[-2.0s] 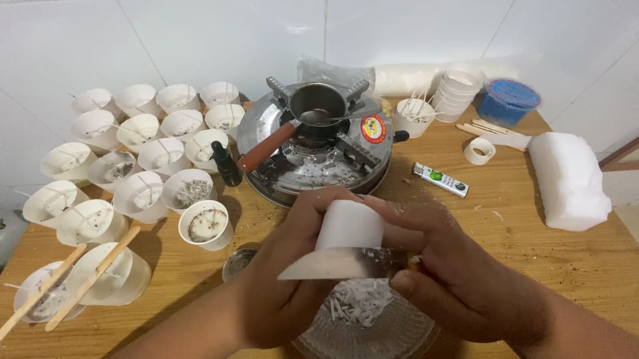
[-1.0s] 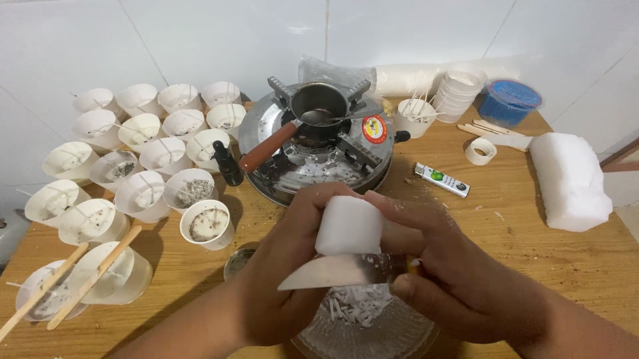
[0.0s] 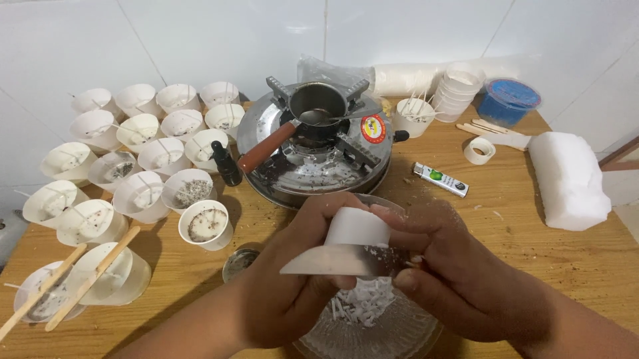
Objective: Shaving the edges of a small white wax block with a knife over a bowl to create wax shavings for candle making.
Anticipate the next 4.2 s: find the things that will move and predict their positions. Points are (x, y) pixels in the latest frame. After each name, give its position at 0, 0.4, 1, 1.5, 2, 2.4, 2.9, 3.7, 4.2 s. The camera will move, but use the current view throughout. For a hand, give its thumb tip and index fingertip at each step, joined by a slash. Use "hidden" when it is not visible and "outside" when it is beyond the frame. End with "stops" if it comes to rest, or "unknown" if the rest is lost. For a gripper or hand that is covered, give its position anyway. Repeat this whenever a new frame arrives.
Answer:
small white wax block: (356, 234) (360, 245) (360, 260) (352, 228) (360, 245) (361, 259) (354, 234) (359, 248) (358, 239)
knife with a yellow handle: (361, 261) (365, 251) (372, 236) (361, 268) (366, 253) (371, 236) (360, 270) (370, 251) (366, 259)
left hand: (343, 271)/(372, 212) (347, 278)/(368, 218) (356, 282)/(383, 261) (340, 254)/(355, 205) (354, 275)/(372, 224) (357, 277)/(381, 241) (345, 264)/(364, 211) (347, 278)/(374, 217) (350, 275)/(364, 212)
right hand: (398, 280)/(351, 252) (416, 275)/(386, 222) (418, 264)/(386, 225) (407, 283)/(365, 225) (413, 275)/(374, 219) (416, 261)/(389, 218) (397, 284)/(341, 258) (395, 265)/(354, 261) (396, 278)/(361, 272)

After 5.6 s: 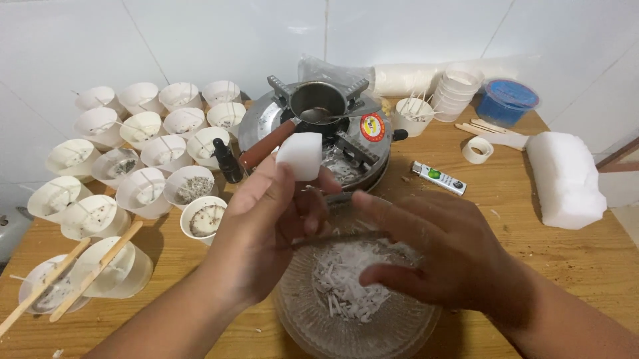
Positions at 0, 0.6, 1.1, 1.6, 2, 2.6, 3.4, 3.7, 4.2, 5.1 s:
small white wax block: (300, 157) (315, 173) (363, 218) (358, 218) (363, 221) (355, 213) stops
knife with a yellow handle: (359, 237) (389, 216) (375, 244) (370, 250) (366, 244) (365, 245) (356, 250) stops
left hand: (286, 168)/(318, 171) (315, 194)/(318, 179) (360, 254)/(357, 193) (348, 243)/(351, 186) (355, 253)/(362, 200) (346, 241)/(357, 187) (345, 242)/(352, 191) (349, 243)/(360, 194) (347, 245)/(360, 196) (349, 242)/(350, 187)
right hand: (362, 278)/(361, 200) (409, 238)/(396, 169) (402, 258)/(378, 170) (399, 264)/(368, 180) (395, 255)/(372, 196) (393, 260)/(356, 214) (383, 265)/(349, 223) (385, 266)/(348, 201) (386, 264)/(354, 194) (388, 267)/(351, 219)

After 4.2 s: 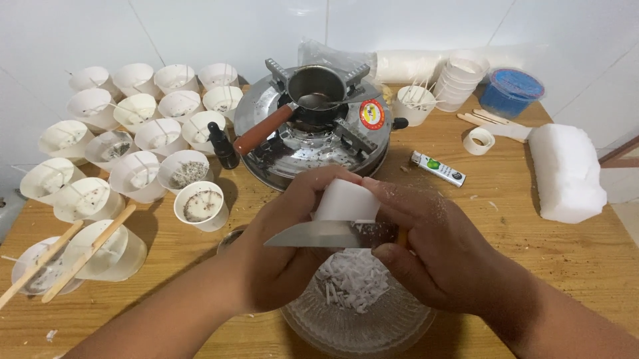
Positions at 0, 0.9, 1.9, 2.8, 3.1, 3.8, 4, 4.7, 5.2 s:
small white wax block: (346, 203) (343, 201) (350, 213) (353, 218) (354, 219) (354, 241) (346, 209) (355, 219) (357, 232)
knife with a yellow handle: (348, 235) (347, 238) (348, 244) (348, 245) (348, 245) (360, 233) (358, 215) (350, 236) (351, 235)
left hand: (338, 230)/(353, 182) (341, 229)/(344, 173) (343, 240)/(360, 189) (348, 244)/(365, 199) (345, 248)/(360, 200) (347, 260)/(370, 206) (329, 237)/(358, 194) (348, 237)/(366, 208) (363, 242)/(393, 221)
right hand: (378, 251)/(348, 180) (379, 254)/(345, 205) (379, 256)/(329, 201) (379, 257)/(336, 213) (380, 255)/(338, 221) (385, 237)/(348, 226) (382, 228)/(347, 180) (390, 255)/(367, 204) (384, 251)/(345, 232)

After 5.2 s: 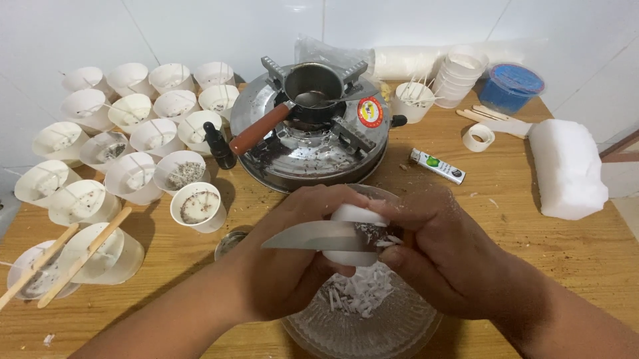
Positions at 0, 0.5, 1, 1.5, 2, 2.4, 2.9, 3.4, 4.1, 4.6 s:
small white wax block: (354, 234) (354, 243) (356, 223) (349, 213) (353, 227) (348, 210) (350, 211) (348, 212) (350, 218) (355, 231)
knife with a yellow handle: (348, 237) (356, 227) (349, 238) (345, 248) (352, 225) (346, 244) (352, 238) (347, 250) (347, 250) (352, 236)
left hand: (360, 244)/(391, 222) (355, 254)/(375, 212) (353, 240)/(381, 217) (358, 234)/(365, 209) (351, 242)/(368, 203) (351, 230)/(381, 202) (356, 231)/(382, 207) (364, 248)/(359, 220) (355, 238)/(384, 208) (360, 242)/(386, 208)
right hand: (381, 254)/(342, 234) (392, 250)/(358, 250) (378, 254)/(332, 231) (375, 260)/(344, 238) (378, 243)/(336, 223) (373, 258)/(367, 247) (380, 256)/(347, 240) (377, 264)/(347, 233) (382, 263)/(336, 208) (384, 250)/(347, 249)

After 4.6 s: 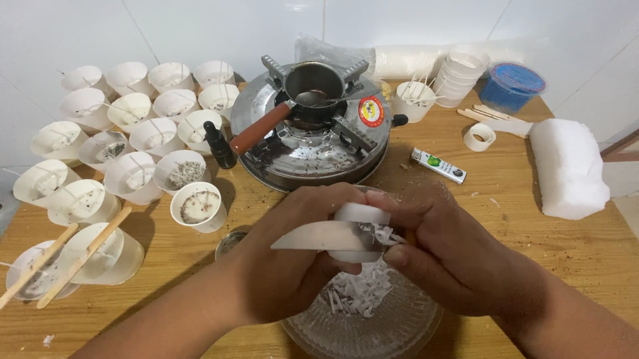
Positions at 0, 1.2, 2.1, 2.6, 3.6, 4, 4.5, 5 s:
small white wax block: (358, 231) (331, 184) (351, 207) (342, 198) (336, 202) (340, 211) (340, 214) (342, 216)
knife with a yellow handle: (355, 236) (357, 258) (367, 274) (360, 274) (364, 238) (362, 246) (352, 248) (351, 243)
left hand: (364, 243)/(389, 208) (330, 212)/(324, 156) (351, 240)/(343, 177) (351, 230)/(342, 168) (332, 236)/(338, 173) (350, 251)/(356, 192) (347, 249)/(345, 187) (337, 254)/(347, 186)
right hand: (389, 251)/(349, 250) (366, 262)/(367, 192) (368, 235)/(377, 194) (370, 247)/(365, 188) (391, 248)/(360, 164) (392, 257)/(353, 174) (386, 258)/(356, 183) (387, 254)/(360, 187)

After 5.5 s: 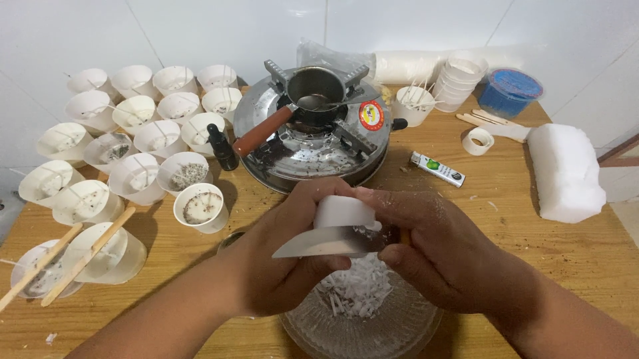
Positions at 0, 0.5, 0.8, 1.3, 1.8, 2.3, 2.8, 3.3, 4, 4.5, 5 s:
small white wax block: (344, 220) (346, 229) (346, 231) (346, 236) (349, 242) (296, 166) (268, 170) (306, 181) (340, 212) stops
knife with a yellow handle: (352, 241) (355, 238) (355, 236) (356, 233) (358, 224) (374, 212) (378, 239) (388, 209) (360, 258) (356, 259) (353, 259)
left hand: (342, 261)/(354, 192) (348, 257)/(359, 199) (346, 262)/(356, 198) (348, 264)/(361, 202) (345, 271)/(367, 215) (281, 187)/(321, 154) (235, 154)/(282, 102) (301, 204)/(322, 164) (333, 240)/(340, 184) (347, 242)/(347, 187) (350, 255)/(349, 185)
right hand: (383, 249)/(341, 201) (386, 249)/(343, 197) (385, 247)/(342, 213) (394, 247)/(363, 201) (392, 235)/(360, 206) (409, 243)/(383, 169) (378, 267)/(392, 239) (414, 226)/(393, 166) (384, 266)/(364, 176) stops

